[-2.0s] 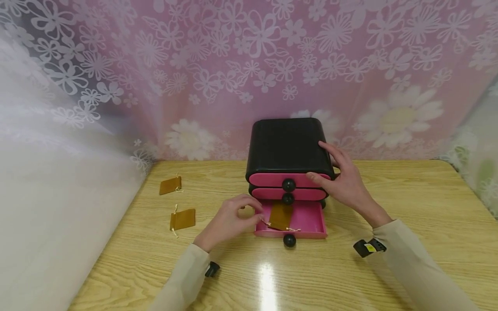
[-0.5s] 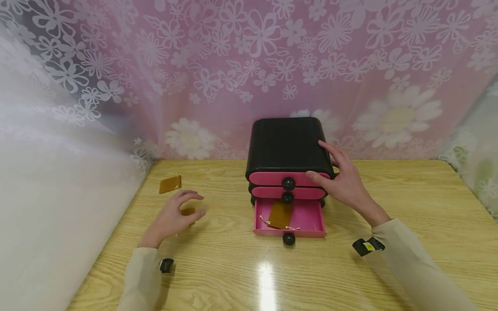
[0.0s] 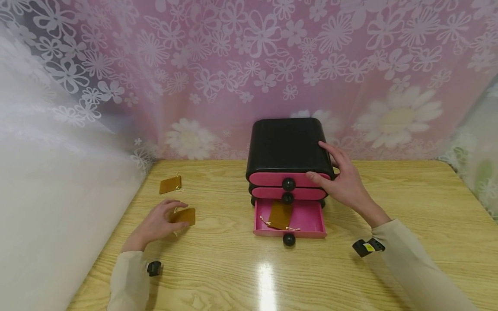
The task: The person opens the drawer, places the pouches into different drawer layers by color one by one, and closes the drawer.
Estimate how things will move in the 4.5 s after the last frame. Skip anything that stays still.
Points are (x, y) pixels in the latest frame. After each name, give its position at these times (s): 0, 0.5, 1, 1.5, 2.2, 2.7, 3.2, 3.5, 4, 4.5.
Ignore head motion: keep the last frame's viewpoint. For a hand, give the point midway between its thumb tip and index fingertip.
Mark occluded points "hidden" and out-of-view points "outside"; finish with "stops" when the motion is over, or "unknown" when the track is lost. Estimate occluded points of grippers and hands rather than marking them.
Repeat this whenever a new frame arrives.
brown drawstring pouch: (184, 217) (184, 218) (184, 218) (184, 217) (184, 218) (195, 213) (212, 208) (221, 208) (239, 211) (253, 210)
left hand: (194, 215) (192, 216) (192, 217) (191, 217) (189, 213) (197, 209) (214, 207) (222, 207) (240, 209) (254, 208)

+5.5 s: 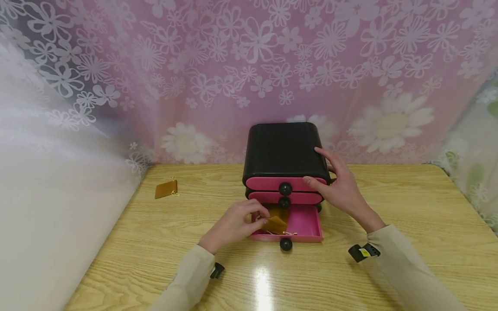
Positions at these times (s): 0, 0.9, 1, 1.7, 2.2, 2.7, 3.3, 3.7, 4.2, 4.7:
left hand: (273, 221) (274, 217) (274, 216) (262, 213) (242, 207) (226, 202) (209, 192) (200, 192) (185, 190) (175, 189)

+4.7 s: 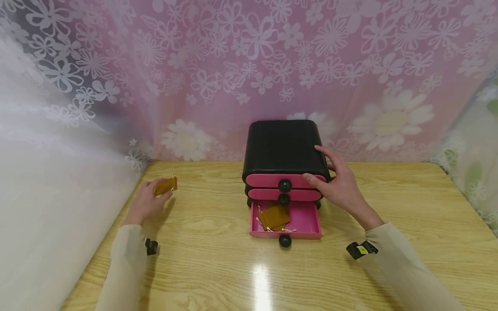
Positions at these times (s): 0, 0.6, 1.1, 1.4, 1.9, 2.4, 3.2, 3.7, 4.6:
brown drawstring pouch: (166, 186) (168, 187) (169, 191) (170, 191) (172, 198) (177, 196) (201, 194) (217, 198) (249, 210)
left hand: (175, 186) (176, 190) (170, 191) (170, 194) (171, 196) (175, 190) (200, 189) (215, 192) (247, 204)

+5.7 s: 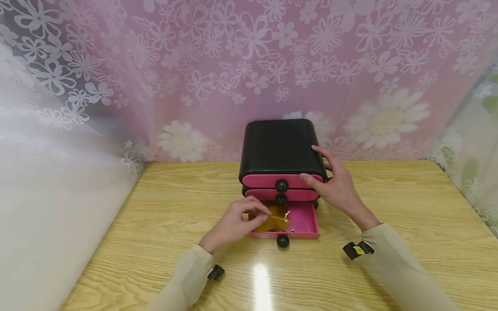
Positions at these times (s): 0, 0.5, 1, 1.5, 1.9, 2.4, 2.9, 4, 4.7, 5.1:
brown drawstring pouch: (273, 223) (269, 221) (267, 219) (267, 219) (267, 219) (267, 219) (267, 219) (266, 217) (266, 210) (265, 209)
left hand: (273, 218) (273, 214) (267, 211) (254, 206) (248, 206) (264, 232) (279, 244) (286, 242) (284, 233) (284, 229)

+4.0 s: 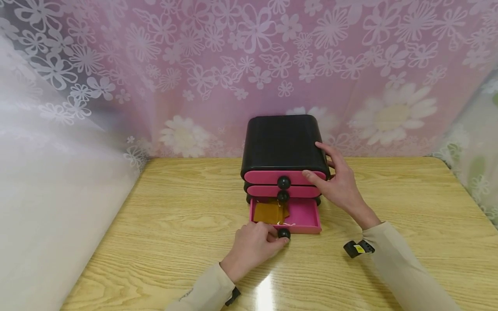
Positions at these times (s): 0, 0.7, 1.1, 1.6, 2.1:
brown drawstring pouch: (268, 213) (268, 207) (268, 205) (268, 202) hidden
pink drawer with black knob: (285, 216) (283, 212) (283, 210) (283, 208) (283, 206)
left hand: (288, 239) (286, 230) (286, 225) (286, 219) (286, 214)

